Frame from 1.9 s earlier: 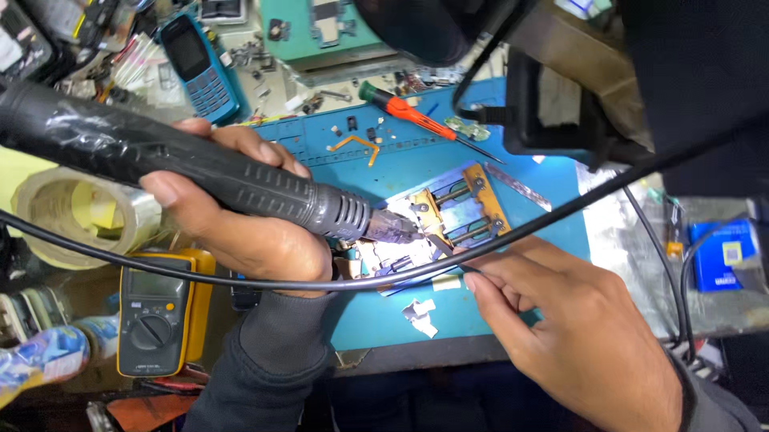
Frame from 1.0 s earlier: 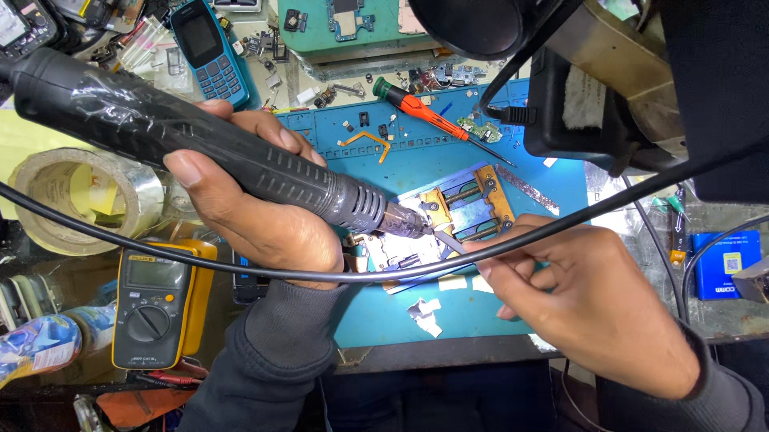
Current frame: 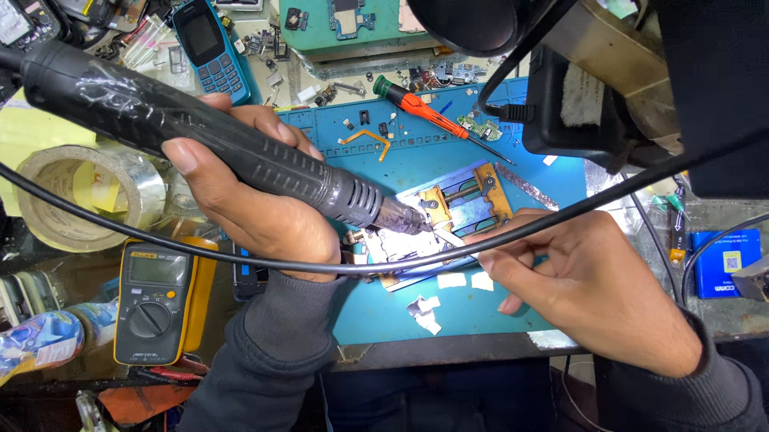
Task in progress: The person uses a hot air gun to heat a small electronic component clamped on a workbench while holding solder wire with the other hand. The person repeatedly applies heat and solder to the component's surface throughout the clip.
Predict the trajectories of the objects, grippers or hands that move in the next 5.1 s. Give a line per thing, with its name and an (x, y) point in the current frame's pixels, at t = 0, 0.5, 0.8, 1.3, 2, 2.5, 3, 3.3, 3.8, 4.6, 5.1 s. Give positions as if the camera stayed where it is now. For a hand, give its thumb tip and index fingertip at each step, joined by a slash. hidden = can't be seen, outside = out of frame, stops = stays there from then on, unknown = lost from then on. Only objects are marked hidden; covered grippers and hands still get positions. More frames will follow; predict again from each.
black hot air gun: (225, 144) (224, 149) (212, 150) (213, 156) (214, 149) (229, 157) (234, 156) (231, 155) (224, 154) stops
thin flat metal blade tool: (455, 240) (466, 234) (485, 228) (499, 251) (474, 244) (463, 252) (466, 254) (465, 254) (463, 252) (454, 249) (447, 251)
left hand: (178, 156)/(231, 105) (180, 161)/(233, 113) (171, 165)/(220, 113) (173, 169)/(225, 113) (181, 164)/(216, 106) (187, 166)/(242, 117) (194, 164)/(245, 116) (192, 163)/(245, 117) (188, 166)/(237, 111) (185, 165)/(223, 107) (185, 171)/(228, 107)
right hand: (484, 258)/(471, 253) (501, 270)/(496, 253) (521, 259)/(516, 267) (514, 271)/(516, 265) (501, 275)/(493, 258) (492, 281)/(484, 284) (495, 279)/(486, 277) (498, 279)/(488, 280) (495, 277)/(484, 278) (484, 280)/(471, 268) (472, 290)/(458, 272)

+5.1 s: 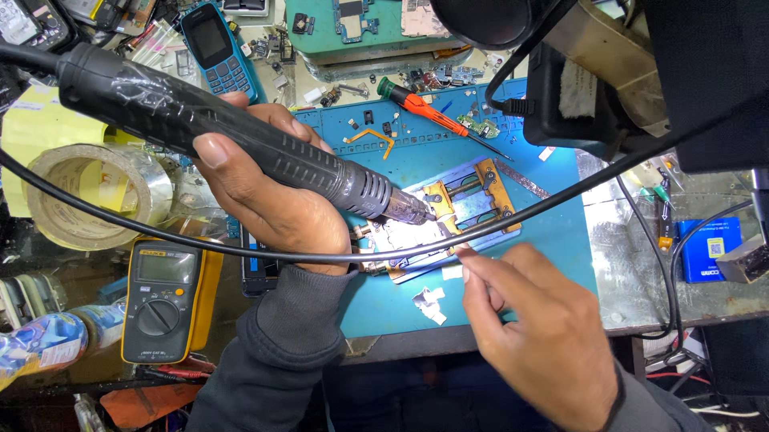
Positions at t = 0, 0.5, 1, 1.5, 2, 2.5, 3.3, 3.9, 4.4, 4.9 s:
black hot air gun: (243, 140) (240, 141) (242, 140) (239, 141) (240, 141) (237, 140) (248, 146) (228, 143) (225, 140) (242, 144)
thin flat metal blade tool: (451, 238) (456, 237) (460, 239) (456, 235) (452, 238) (456, 236) (484, 218) (467, 228) (471, 231) (455, 232)
left hand: (214, 154)/(245, 100) (211, 153)/(243, 104) (204, 147)/(247, 103) (205, 150)/(240, 101) (207, 149)/(244, 105) (204, 147)/(241, 102) (213, 153)/(254, 111) (195, 149)/(231, 105) (194, 151)/(229, 100) (204, 152)/(247, 108)
right hand: (475, 274)/(462, 256) (479, 260)/(469, 272) (483, 254)/(476, 260) (482, 259)/(472, 264) (481, 268)/(471, 271) (480, 255)/(471, 262) (515, 241)/(513, 246) (504, 242)/(494, 240) (505, 244)/(497, 245) (490, 257)/(483, 258)

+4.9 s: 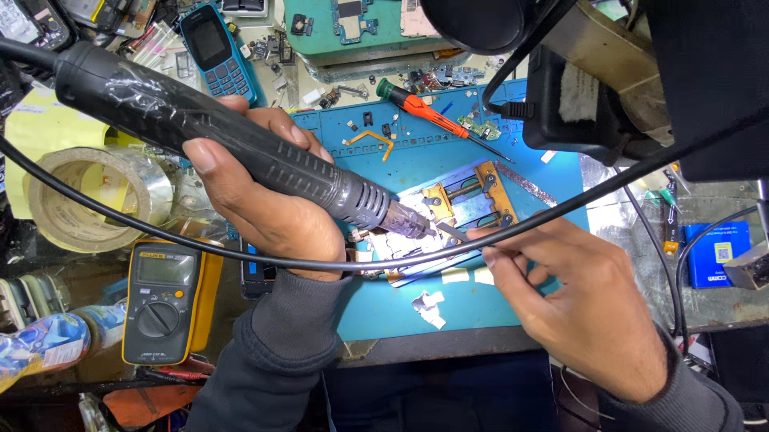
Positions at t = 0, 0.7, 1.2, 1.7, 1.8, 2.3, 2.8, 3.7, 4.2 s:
thin flat metal blade tool: (458, 234) (458, 234) (454, 233) (458, 229) (457, 228) (461, 229) (457, 238) (463, 232) (490, 213)
right hand: (493, 260)/(486, 260) (490, 257)/(486, 264) (492, 264)/(501, 290) (487, 241)/(479, 254) (485, 242)/(476, 253) (500, 256)/(516, 282) (491, 264)/(532, 305) (496, 238)/(476, 239) (531, 236)/(516, 236)

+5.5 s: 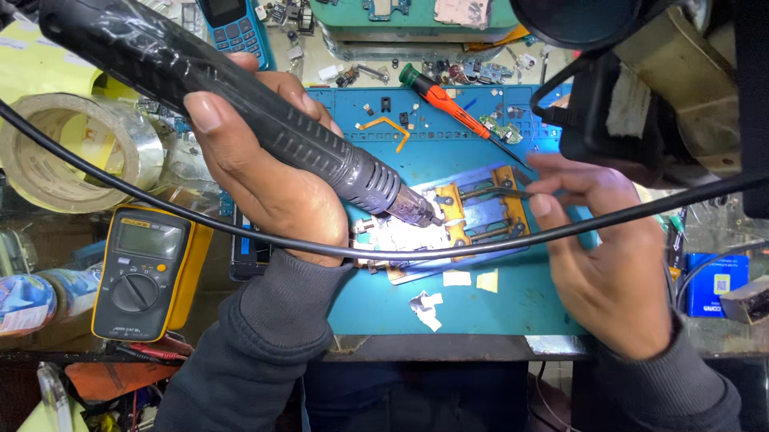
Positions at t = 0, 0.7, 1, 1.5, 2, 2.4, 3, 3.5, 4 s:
black hot air gun: (240, 106) (280, 135) (288, 145) (285, 125) (285, 150) (289, 150) (287, 156) (293, 151) (286, 148)
thin flat metal blade tool: (505, 192) (528, 210) (526, 255) (520, 256) (531, 270) (513, 277) (493, 275) (484, 275) (479, 278)
blue and gold clamp holder with circuit board: (447, 221) (461, 251) stops
left hand: (202, 110)/(258, 67) (219, 131)/(275, 84) (224, 126)/(285, 86) (218, 120)/(290, 76) (227, 153)/(294, 97) (220, 152)/(292, 98) (221, 155)/(294, 101) (229, 149)/(295, 100) (219, 153)/(283, 96)
right hand: (541, 198)/(538, 192) (564, 226)/(542, 200) (560, 266)/(554, 260) (563, 278)/(537, 251) (571, 288)/(559, 278) (549, 301)/(535, 284) (511, 305)/(504, 267) (509, 306)/(505, 294) (512, 307)/(495, 286)

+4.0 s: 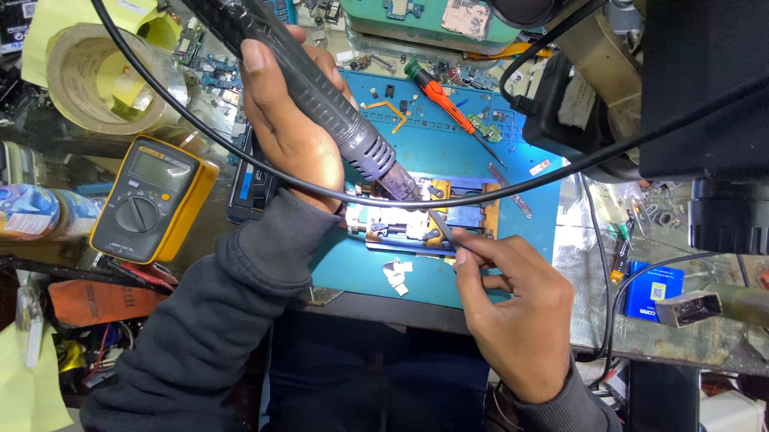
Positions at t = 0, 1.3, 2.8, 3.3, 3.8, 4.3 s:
right hand: (465, 253)/(454, 235) (464, 252)/(450, 240) (476, 232)/(463, 226) stops

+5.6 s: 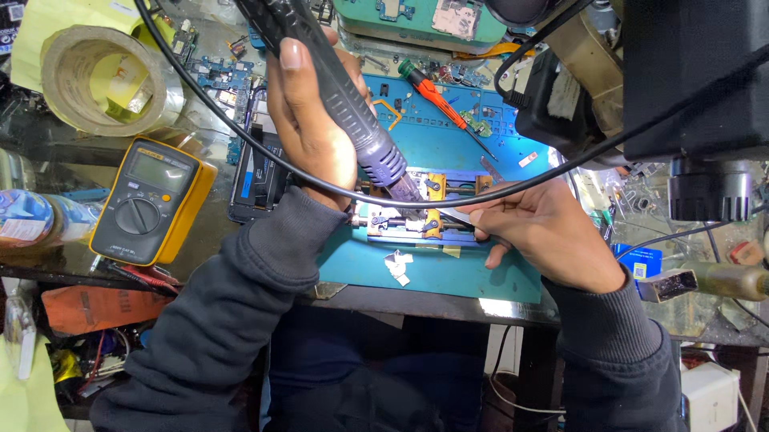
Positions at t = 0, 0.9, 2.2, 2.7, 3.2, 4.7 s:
black hot air gun: (328, 78) (312, 76) (315, 75) (317, 77) (317, 75) (327, 81)
left hand: (287, 57)/(332, 41) (271, 55)/(314, 34) (270, 53)/(313, 33) (274, 56)/(318, 32) (276, 57)/(318, 36) (283, 59)/(326, 42)
right hand: (472, 218)/(464, 220) (479, 222)/(469, 215) (476, 226)/(468, 218) (473, 230)/(459, 221) (472, 215)/(464, 215) (475, 214)/(516, 191)

